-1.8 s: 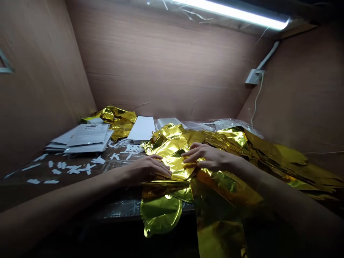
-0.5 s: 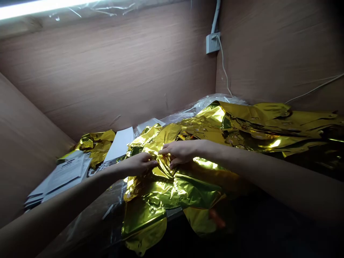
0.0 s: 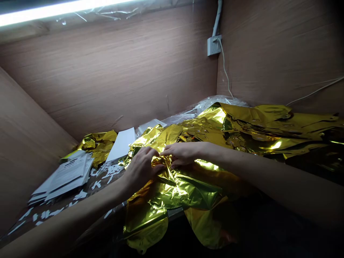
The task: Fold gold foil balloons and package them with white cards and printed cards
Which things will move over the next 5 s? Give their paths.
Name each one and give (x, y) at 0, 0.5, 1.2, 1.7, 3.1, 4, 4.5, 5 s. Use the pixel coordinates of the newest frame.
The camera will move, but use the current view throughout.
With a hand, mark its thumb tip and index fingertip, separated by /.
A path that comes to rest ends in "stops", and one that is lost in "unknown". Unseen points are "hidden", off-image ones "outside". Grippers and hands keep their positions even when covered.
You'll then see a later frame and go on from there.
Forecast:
gold foil balloon: (166, 166) (165, 166) (154, 168) (158, 174) (158, 173) (158, 154) (160, 154) (164, 154)
white folding card with printed back: (123, 144) (123, 144) (123, 144) (123, 144) (123, 144) (123, 144) (123, 144) (137, 151)
left hand: (164, 165)/(159, 158) (160, 173)/(168, 174) (159, 178)/(156, 161) (156, 176)/(164, 174) (150, 192)/(165, 177) (133, 151)/(133, 152) (105, 147)/(106, 151) unknown
right hand: (172, 168)/(161, 160) (166, 161)/(161, 156) (160, 161)/(160, 163) (163, 179)/(159, 180) (163, 178)/(159, 172) (159, 156)/(158, 156) (163, 150)/(158, 150) (171, 155)/(164, 152)

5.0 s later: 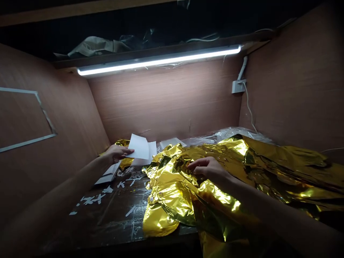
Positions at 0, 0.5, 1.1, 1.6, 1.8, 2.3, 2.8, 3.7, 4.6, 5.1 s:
gold foil balloon: (187, 171) (181, 185) (185, 185) (186, 197) (187, 201) (185, 201) (181, 195) (182, 197) (179, 184) (181, 184)
white folding card with printed back: (156, 162) (174, 174) (186, 178) (190, 182) (188, 183) (184, 180) (179, 176) (181, 177) (176, 171) (177, 172)
right hand: (194, 172)/(187, 168) (186, 189)/(181, 184) (185, 185)/(179, 186) (195, 178)/(193, 163) (191, 178)/(188, 160) (185, 170)/(185, 162) (183, 192)/(179, 183) (187, 203)/(180, 190) (186, 187)/(176, 178) (188, 188)/(176, 181)

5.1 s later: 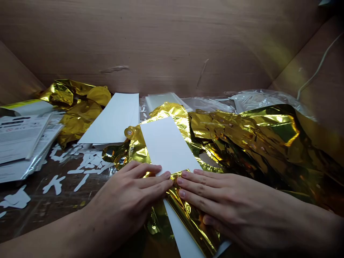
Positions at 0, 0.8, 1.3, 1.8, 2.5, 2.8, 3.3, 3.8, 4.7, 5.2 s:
gold foil balloon: (188, 209) (194, 216) (192, 224) hidden hidden hidden hidden hidden hidden hidden
white folding card with printed back: (176, 171) (182, 178) (179, 178) (199, 225) (195, 224) (190, 197) hidden hidden outside outside
left hand: (159, 188)/(176, 183) outside/(197, 221) outside/(197, 232) outside (186, 211)/(178, 195) (155, 183)/(158, 161) unknown
right hand: (202, 216)/(176, 196) (192, 169)/(180, 153) (192, 163)/(189, 155) unknown

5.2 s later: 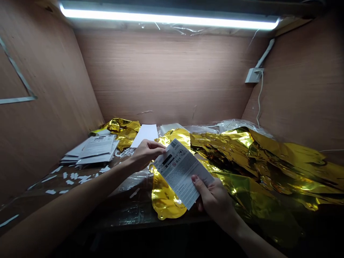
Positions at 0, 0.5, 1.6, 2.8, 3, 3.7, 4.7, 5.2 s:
white folding card with printed back: (183, 173) (180, 178) (181, 182) (185, 177) (184, 177) (179, 195) (190, 176) (194, 174)
clear plastic sleeve: (171, 128) (171, 128) (171, 128) (152, 112) (150, 110) (156, 132) (167, 140) (168, 140)
left hand: (168, 152)/(169, 153) (169, 165)/(172, 161) (163, 143)/(160, 142) unknown
right hand: (190, 174)/(194, 195) (189, 180)/(195, 203) (193, 184)/(200, 199) (193, 174)/(195, 195) (192, 174)/(195, 196) (193, 189)/(193, 199) (198, 177)/(197, 187) (202, 173)/(200, 178)

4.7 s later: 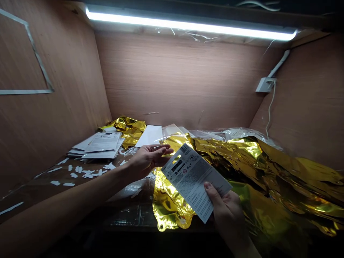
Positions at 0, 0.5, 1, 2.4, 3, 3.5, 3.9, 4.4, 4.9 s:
white folding card with printed back: (196, 181) (200, 180) (201, 175) (199, 169) (196, 170) (193, 169) (192, 169) stops
clear plastic sleeve: (173, 142) (174, 142) (180, 143) (187, 142) (184, 141) (181, 141) (180, 140) (182, 142) (178, 135)
left hand: (168, 149)/(170, 147) (168, 151)/(171, 146) (174, 165)/(176, 149) (177, 165)/(183, 154) (178, 169)/(185, 165) (187, 181)/(192, 181) (191, 183)/(194, 180) (171, 157)/(181, 152) (173, 151)/(177, 149)
right hand: (204, 183)/(201, 194) (209, 180)/(205, 185) (209, 179)/(208, 189) (205, 179)/(201, 185) (202, 179)/(198, 191) (200, 179)/(196, 193) (200, 180)/(195, 196) (199, 181)/(196, 196) (196, 179)/(194, 196)

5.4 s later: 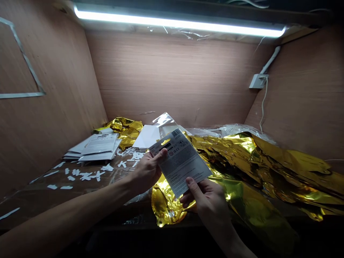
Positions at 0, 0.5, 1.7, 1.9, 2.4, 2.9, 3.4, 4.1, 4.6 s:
white folding card with printed back: (180, 162) (175, 159) (175, 160) (174, 161) (171, 163) (171, 165) (170, 167) (169, 168) (177, 160)
clear plastic sleeve: (167, 130) (163, 131) (170, 151) (169, 153) (166, 156) (166, 157) (166, 159) (163, 160) (171, 149)
left hand: (170, 149)/(173, 150) (164, 144)/(167, 142) (158, 139)/(160, 138) (158, 143)/(158, 138) (156, 145)/(154, 142) (156, 146)/(154, 142) (157, 149)/(160, 144) (152, 151)/(153, 149) (150, 139)/(160, 136)

